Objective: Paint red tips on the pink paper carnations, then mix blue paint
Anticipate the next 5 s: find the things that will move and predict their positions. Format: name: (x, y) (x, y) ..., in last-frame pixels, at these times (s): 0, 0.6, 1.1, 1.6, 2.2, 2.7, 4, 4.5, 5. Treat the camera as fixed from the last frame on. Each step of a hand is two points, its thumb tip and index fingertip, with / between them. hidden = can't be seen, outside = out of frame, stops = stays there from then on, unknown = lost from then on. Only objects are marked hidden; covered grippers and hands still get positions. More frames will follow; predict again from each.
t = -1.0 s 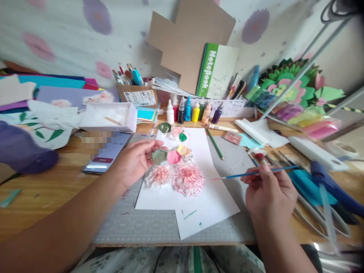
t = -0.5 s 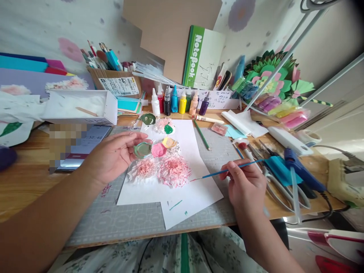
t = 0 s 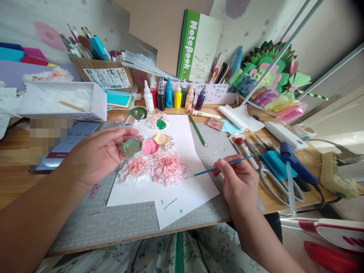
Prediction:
clear flower-shaped paint palette: (146, 131) (145, 128) (143, 128) (138, 130) (140, 129) (142, 132) (146, 131) (147, 131) (142, 130)
thin blue paintbrush: (219, 168) (228, 165) (230, 162) (237, 154) (230, 147) (225, 156) (197, 155) (207, 146) (233, 156)
left hand: (123, 133)/(132, 130) (126, 132)/(132, 129) (126, 131)/(132, 130) (124, 129)/(126, 129) (124, 129)/(128, 130) (130, 131)/(133, 134) (133, 132)/(138, 134) (132, 133)/(138, 132) (129, 132)/(133, 130)
right hand: (219, 159)/(222, 165) (233, 157)/(233, 164) (242, 159)/(235, 160) (238, 153)/(235, 150) (236, 147)/(230, 146) (229, 157)/(223, 153) (188, 155)/(184, 156) (208, 141)/(204, 146) (241, 148)/(236, 155)

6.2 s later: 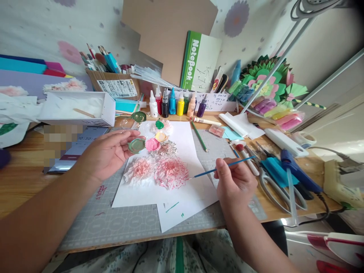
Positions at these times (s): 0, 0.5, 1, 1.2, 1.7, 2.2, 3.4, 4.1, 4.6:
thin blue paintbrush: (221, 168) (219, 169) (223, 167) (222, 166) (219, 166) (216, 164) (200, 167) (222, 174) (208, 176)
right hand: (216, 161)/(218, 172) (217, 159)/(218, 173) (222, 159)/(220, 171) (221, 158)/(219, 170) (219, 158)/(218, 168) (218, 157)/(216, 164) (201, 172)/(195, 166) (225, 169)/(222, 174) (205, 174)/(202, 177)

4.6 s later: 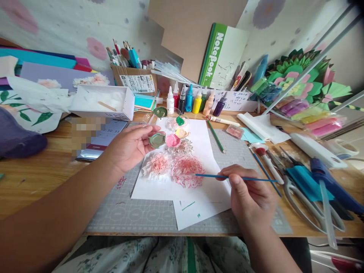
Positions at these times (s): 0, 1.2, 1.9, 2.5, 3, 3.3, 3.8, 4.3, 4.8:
thin blue paintbrush: (232, 177) (233, 176) (235, 179) (237, 179) (249, 184) (243, 183) (244, 183) (240, 181) (245, 183)
right hand: (229, 176)/(226, 178) (231, 175)/(228, 178) (235, 176)/(232, 180) (237, 175)/(233, 180) (250, 182)/(245, 187) (240, 180)/(235, 185) (237, 179)/(234, 185) (233, 179)/(232, 184) (234, 180)/(234, 186)

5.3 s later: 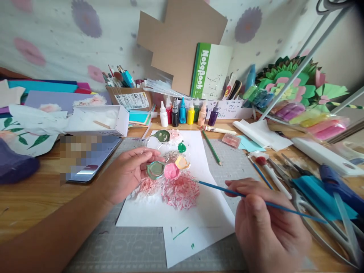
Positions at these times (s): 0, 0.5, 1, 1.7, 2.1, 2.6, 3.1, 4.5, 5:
clear flower-shaped paint palette: (168, 153) (168, 154) (163, 148) stops
thin blue paintbrush: (253, 199) (233, 198) (257, 213) (239, 211) (239, 212) (250, 215) (240, 210) (241, 204) (240, 202)
left hand: (157, 153)/(160, 154) (156, 154)/(158, 156) (150, 150)/(153, 149) stops
right hand: (246, 199)/(245, 193) (221, 198)/(220, 194) (252, 204)/(247, 210) (229, 208)/(228, 218) (228, 211)/(227, 219) (239, 211)/(236, 219) (229, 208)/(227, 214) (244, 196)/(239, 202) (240, 194)/(236, 202)

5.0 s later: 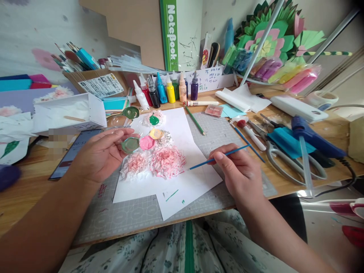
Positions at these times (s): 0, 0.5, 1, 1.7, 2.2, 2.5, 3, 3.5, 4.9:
clear flower-shaped paint palette: (142, 128) (142, 129) (142, 129) (142, 128) (142, 128) (139, 127) (135, 128) (131, 126) (120, 122)
thin blue paintbrush: (215, 159) (219, 156) (222, 155) (221, 155) (227, 154) (221, 153) (224, 152) (211, 139) (217, 136)
left hand: (125, 133)/(130, 130) (125, 134)/(130, 131) (125, 134)/(132, 130) (125, 134)/(130, 130) (125, 134)/(131, 131) (122, 132)/(127, 129) (119, 131)/(124, 130) (113, 130)/(118, 129) (108, 126)/(105, 127)
right hand: (215, 153)/(213, 160) (219, 150)/(216, 158) (221, 150)/(217, 158) (218, 152)/(214, 157) (227, 148)/(222, 154) (221, 146)/(218, 152) (227, 148)/(223, 150) (209, 136)/(208, 140) (220, 135)/(216, 134)

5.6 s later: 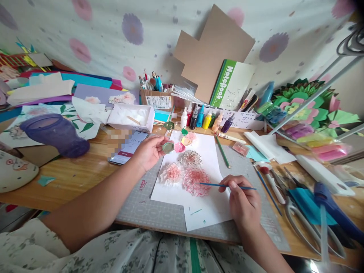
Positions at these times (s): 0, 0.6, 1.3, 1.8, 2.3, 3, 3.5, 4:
thin blue paintbrush: (225, 186) (218, 172) (224, 166) (220, 164) (219, 164) (222, 164) (226, 168) (226, 168)
left hand: (166, 138)/(165, 138) (164, 138)/(166, 138) (159, 140)/(166, 138) (159, 140)/(165, 140) (156, 139)/(163, 137) (159, 138)/(166, 137) (162, 139)/(169, 137) (165, 139)/(170, 138)
right hand: (230, 182)/(226, 187) (218, 167)/(215, 174) (223, 165)/(220, 168) (214, 163)/(214, 166) (214, 163)/(212, 167) (218, 163)/(214, 166) (222, 166)/(219, 170) (221, 167)/(218, 171)

